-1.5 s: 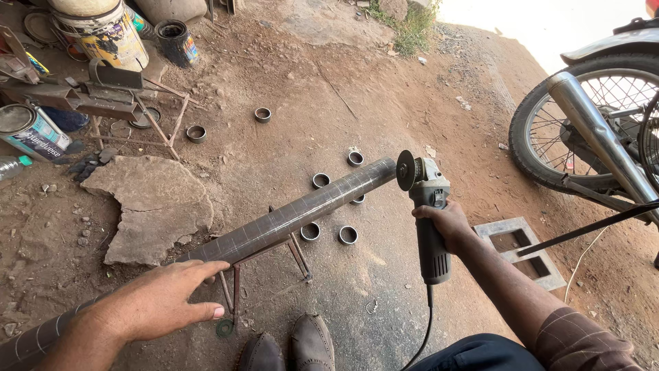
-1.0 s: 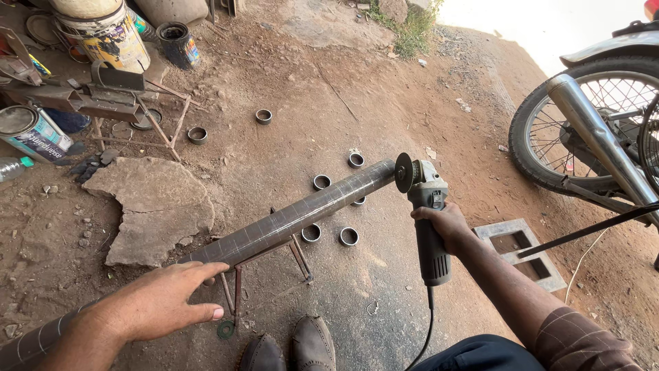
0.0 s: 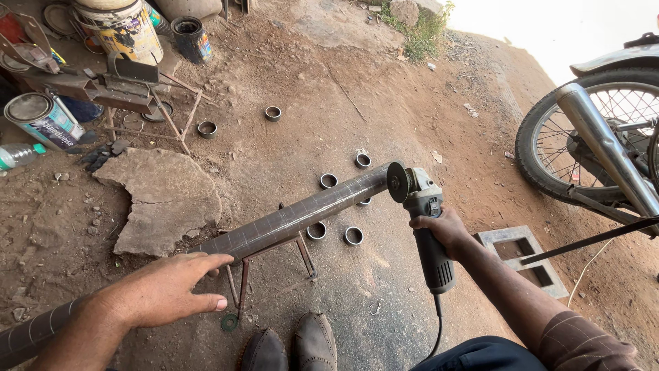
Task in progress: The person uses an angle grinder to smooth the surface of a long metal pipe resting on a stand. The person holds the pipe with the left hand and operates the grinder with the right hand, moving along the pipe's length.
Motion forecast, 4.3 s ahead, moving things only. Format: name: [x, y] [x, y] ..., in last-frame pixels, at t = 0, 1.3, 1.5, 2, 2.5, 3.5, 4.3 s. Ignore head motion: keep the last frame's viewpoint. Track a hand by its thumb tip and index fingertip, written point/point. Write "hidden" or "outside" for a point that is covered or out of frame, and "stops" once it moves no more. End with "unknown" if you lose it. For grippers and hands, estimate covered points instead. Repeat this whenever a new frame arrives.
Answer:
angle grinder: [427, 220] [416, 229] stops
right hand: [413, 227]/[423, 217] [402, 238]/[409, 225] stops

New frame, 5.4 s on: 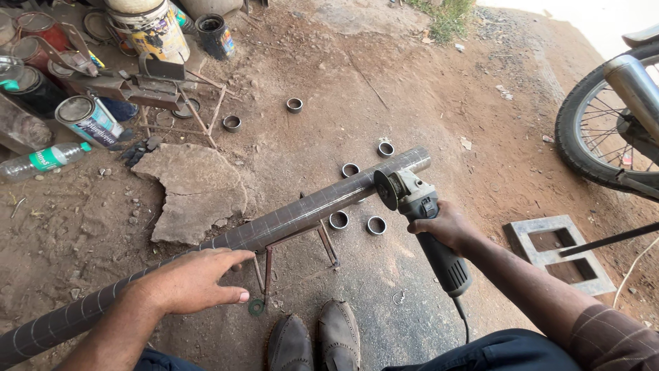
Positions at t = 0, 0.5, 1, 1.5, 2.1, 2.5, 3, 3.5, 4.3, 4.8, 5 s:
angle grinder: [425, 223] [425, 222] [425, 222] [450, 191] [421, 198] [415, 196] [418, 195] [418, 215] stops
long metal pipe with white marks: [245, 237] [243, 237] [237, 241] [219, 259] [219, 259] [219, 259] [219, 259] [216, 254] [225, 246] stops
left hand: [249, 298]/[249, 252] [249, 298]/[249, 252] [251, 302]/[257, 257] [449, 299]/[407, 234] [437, 287]/[411, 255] [441, 282]/[406, 245] [446, 279]/[407, 243] [219, 280]/[208, 214] [225, 276]/[217, 239] [228, 268]/[217, 244] [229, 268]/[217, 236]
right hand: [411, 233]/[419, 220] [413, 233]/[419, 220] [413, 232]/[420, 220] [439, 198]/[438, 191] [451, 188]/[407, 195] [444, 184]/[402, 194] [431, 183]/[403, 197] [403, 224]/[409, 213] stops

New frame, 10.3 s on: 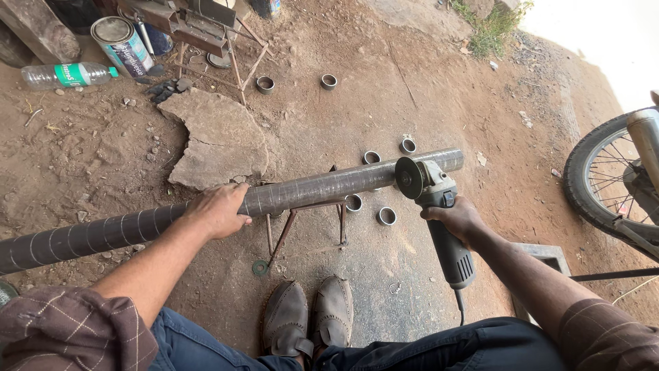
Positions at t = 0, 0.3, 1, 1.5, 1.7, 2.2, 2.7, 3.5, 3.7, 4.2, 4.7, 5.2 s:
left hand: [248, 224]/[241, 193] [250, 227]/[244, 187] [248, 224]/[244, 187] [249, 226]/[246, 184] [234, 233]/[228, 187] [212, 222]/[216, 205] [225, 227]/[228, 200] [225, 228]/[226, 198] [227, 228]/[226, 197] [232, 229]/[228, 199] [247, 223]/[239, 200] [247, 225]/[239, 193]

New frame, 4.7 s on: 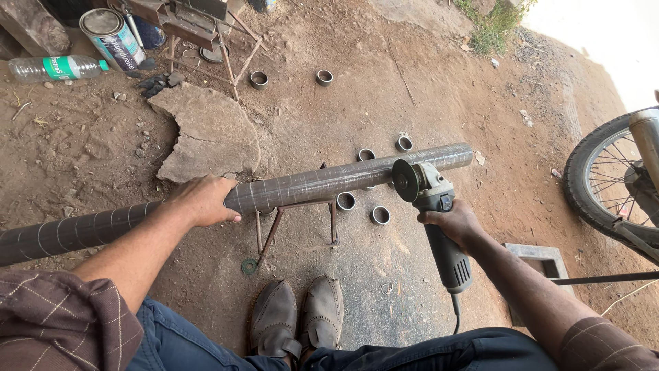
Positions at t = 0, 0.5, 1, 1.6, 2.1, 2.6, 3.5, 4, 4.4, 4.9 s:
left hand: [238, 221]/[230, 197] [238, 223]/[231, 190] [241, 223]/[235, 189] [241, 220]/[235, 193] [241, 218]/[235, 194] [243, 218]/[236, 195] [244, 222]/[238, 189] stops

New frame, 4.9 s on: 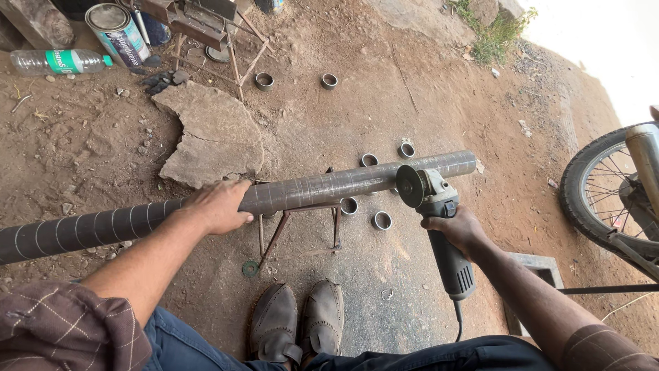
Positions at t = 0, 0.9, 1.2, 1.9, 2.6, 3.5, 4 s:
angle grinder: [441, 222] [440, 219] [439, 218] [440, 217] [440, 217] [460, 210] [443, 224]
left hand: [250, 220]/[246, 188] [247, 222]/[245, 187] [250, 222]/[248, 187] [249, 221]/[245, 192] [249, 222]/[252, 177] [216, 215]/[225, 186] [230, 226]/[235, 187]
right hand: [425, 228]/[434, 221] [425, 225]/[435, 219] [423, 225]/[437, 217] [424, 223]/[438, 217] [424, 224]/[437, 217] [445, 209]/[452, 208] [429, 227]/[434, 224]

